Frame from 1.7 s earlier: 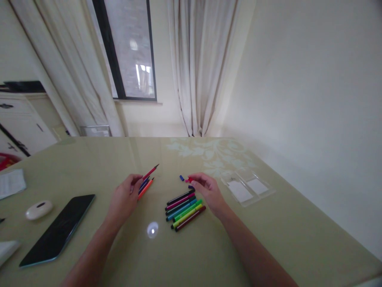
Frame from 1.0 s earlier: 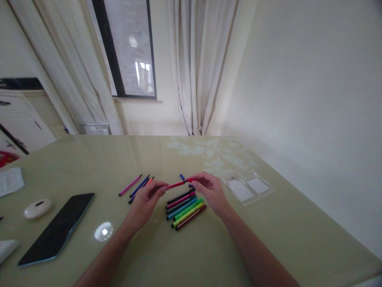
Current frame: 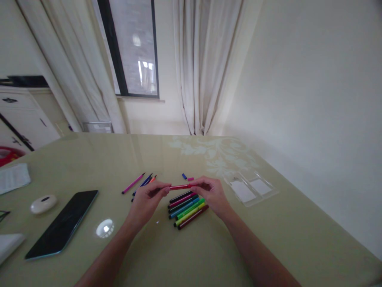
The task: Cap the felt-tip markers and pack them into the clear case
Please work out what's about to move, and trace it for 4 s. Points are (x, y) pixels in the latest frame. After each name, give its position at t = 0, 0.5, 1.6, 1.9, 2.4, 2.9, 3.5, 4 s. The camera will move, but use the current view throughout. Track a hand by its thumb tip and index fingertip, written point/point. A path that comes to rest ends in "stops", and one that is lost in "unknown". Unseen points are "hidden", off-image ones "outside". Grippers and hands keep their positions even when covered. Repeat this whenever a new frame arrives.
red marker: (181, 187) (184, 203) stops
orange marker: (153, 180) (150, 184) (173, 183) (177, 184) (181, 187) (181, 188) (181, 203) (183, 201)
navy marker: (147, 183) (147, 183) (147, 183) (147, 183) (147, 183) (147, 183) (146, 183) (155, 186)
orange marker cap: hidden hidden (199, 180) (192, 181) (192, 185) (192, 186) hidden hidden
navy marker cap: (194, 186) (194, 186) (194, 186) (194, 186) (194, 186) (194, 186) (194, 186) (198, 180)
left hand: (170, 189)/(171, 187) (145, 184)/(144, 185) (167, 186)/(166, 184) (170, 188)/(168, 186) (172, 190)/(171, 188) (170, 188)/(170, 188) (143, 187)/(142, 188) (151, 190)/(150, 192)
right hand: (190, 188)/(190, 185) (197, 192)/(195, 193) (199, 179)/(198, 179) (193, 183)/(191, 180) (191, 186)/(189, 182) (190, 186)/(191, 186) (193, 192)/(192, 194) (200, 182)/(197, 183)

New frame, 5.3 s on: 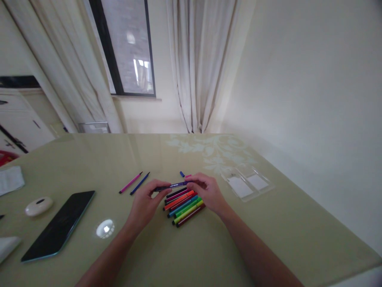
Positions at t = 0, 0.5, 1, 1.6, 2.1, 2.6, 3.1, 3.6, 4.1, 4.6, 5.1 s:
navy marker: (174, 186) (175, 193) (181, 202) stops
blue marker: (140, 183) (140, 183) (141, 181) (166, 179) (175, 182) (178, 184) (178, 187) (178, 197) stops
pink marker: (131, 183) (131, 183) (131, 183) (131, 183) (131, 183) (131, 183) (131, 183) (134, 180) (147, 173) (173, 178) (180, 181)
blue marker cap: (182, 174) (182, 174) (182, 174) (194, 181) (194, 178) (189, 183) (189, 186) hidden hidden hidden hidden
pink marker cap: (188, 176) (188, 176) (188, 176) (188, 176) (188, 176) (188, 176) (188, 176) (188, 176) (193, 176) (198, 175) (199, 179)
left hand: (170, 188)/(170, 186) (165, 184)/(167, 184) (141, 184)/(141, 186) (165, 183)/(164, 181) (167, 187)/(165, 183) (169, 190)/(168, 186) (171, 191)/(170, 189) (133, 178)/(131, 177) (145, 176)/(145, 176) (165, 182)/(165, 178) (171, 187)/(170, 183)
right hand: (187, 184)/(185, 180) (189, 186)/(185, 184) (186, 177)/(185, 179) (191, 181)/(190, 175) (195, 180)/(196, 177) (191, 185)/(190, 180) (190, 188)/(188, 185) (193, 188)/(190, 188) (188, 174)/(187, 175) (200, 178)/(196, 173) (200, 180)/(202, 177)

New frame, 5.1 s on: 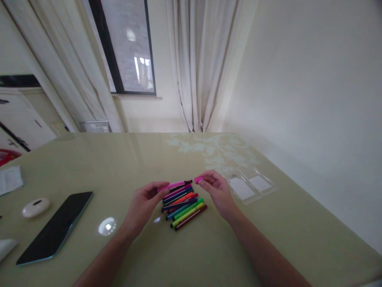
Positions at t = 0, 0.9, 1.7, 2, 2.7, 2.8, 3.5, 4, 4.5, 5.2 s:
orange marker: (182, 199) (182, 199) (182, 199) (189, 197) hidden hidden hidden (138, 197) stops
navy marker: (180, 204) (180, 204) (180, 204) (188, 200) hidden hidden hidden hidden hidden (145, 190)
pink marker: (178, 184) (181, 189) (186, 191) (189, 190) (179, 182) (172, 179) (154, 177) (140, 185) stops
brown marker: (191, 218) (191, 218) (191, 218) (200, 210) (186, 191) (180, 188) (164, 185) (171, 189) (169, 188) (190, 194)
yellow marker: (188, 215) (188, 215) (188, 215) (192, 208) (181, 194) (174, 191) hidden hidden hidden (150, 204)
green marker: (189, 210) (189, 210) (189, 210) (190, 207) (182, 190) (174, 187) (162, 180) (152, 194) stops
black marker: (178, 189) (178, 189) (178, 189) (190, 186) (180, 177) (173, 175) (153, 170) (141, 175) stops
clear plastic case: (250, 185) (250, 185) (250, 185) (250, 185) (248, 185) (246, 185) (207, 191) (204, 198) stops
pink marker cap: (199, 180) (194, 187) (196, 184) hidden hidden hidden hidden hidden hidden hidden
left hand: (170, 189)/(169, 184) (173, 193)/(173, 187) (182, 201)/(179, 184) (195, 212)/(185, 184) (185, 192)/(174, 175) (178, 190)/(168, 174) (160, 181)/(149, 170) (169, 188)/(171, 187) (167, 187)/(165, 191) (186, 193)/(185, 193)
right hand: (199, 181)/(202, 178) (194, 189)/(195, 186) (195, 186)/(196, 185) (193, 184)/(192, 182) (239, 174)/(238, 172) (240, 175)/(236, 172) (206, 185)/(198, 180) (202, 190)/(199, 189) (201, 189)/(200, 188) (200, 177)/(197, 181)

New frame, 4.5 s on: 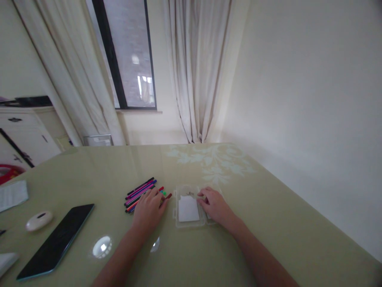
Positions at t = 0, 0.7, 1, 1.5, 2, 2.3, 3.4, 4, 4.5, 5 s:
brown marker: (167, 199) (187, 203) (191, 199) (190, 203) (193, 210) (192, 209) (188, 212) (186, 208) stops
yellow marker: hidden (149, 212) (149, 212) (149, 212) (149, 212) (149, 212) (149, 212) (161, 200) (176, 215) (189, 207)
clear plastic case: (200, 206) (200, 206) (200, 206) (200, 206) (211, 211) stops
left hand: (166, 198)/(164, 202) (184, 204)/(183, 203) (189, 209)/(190, 206) (180, 201)/(184, 202) (187, 212)/(191, 207) (195, 239)/(194, 203) (194, 236)/(194, 229) (161, 199)/(158, 202) (182, 194)/(184, 203) (192, 205)/(195, 209)
right hand: (200, 199)/(198, 199) (197, 186)/(194, 191) (200, 185)/(197, 187) (197, 187)/(196, 185) (193, 194)/(192, 189) (193, 194)/(191, 187) (191, 206)/(186, 204) (195, 195)/(192, 194) (187, 197)/(185, 194) (194, 190)/(194, 192)

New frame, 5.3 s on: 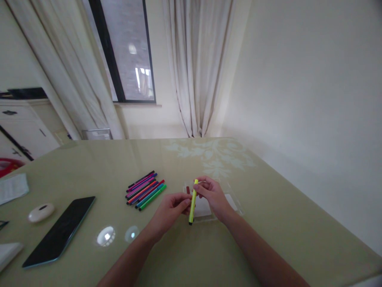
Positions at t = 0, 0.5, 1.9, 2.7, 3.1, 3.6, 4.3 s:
yellow marker: (193, 202) (199, 196) (192, 203) stops
green marker: (153, 198) (153, 198) (153, 198) (172, 189) (189, 190) (193, 187) (195, 200)
left hand: (194, 199)/(197, 201) (189, 197)/(190, 197) (196, 223)/(194, 219) (170, 191)/(168, 195) (185, 193)/(189, 194) (190, 196)/(190, 193) (197, 223)/(197, 204)
right hand: (193, 185)/(195, 182) (198, 182)/(199, 178) (192, 197)/(189, 196) (198, 184)/(195, 184) (193, 185)/(192, 188) (196, 182)/(193, 180) (195, 190)/(193, 183)

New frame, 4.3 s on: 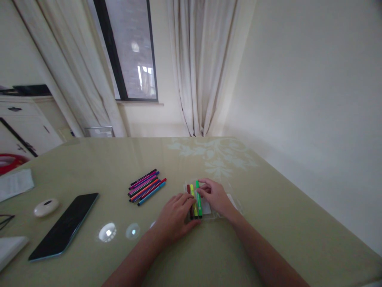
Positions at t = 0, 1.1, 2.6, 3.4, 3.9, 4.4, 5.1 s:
red marker: (152, 191) (152, 191) (152, 191) (152, 191) (152, 191) (160, 184) (192, 195)
light blue marker: (152, 194) (152, 194) (198, 184) (201, 199) stops
left hand: (199, 222)/(199, 203) (179, 193)/(181, 192) (192, 196)/(194, 189) (198, 219)/(203, 202) (199, 220)/(204, 206) (154, 188)/(152, 187) (191, 193)/(191, 195)
right hand: (197, 189)/(195, 182) (198, 191)/(195, 189) (202, 179)/(201, 176) (199, 192)/(197, 187) (199, 194)/(196, 192) (199, 186)/(197, 186) (195, 184)/(193, 187)

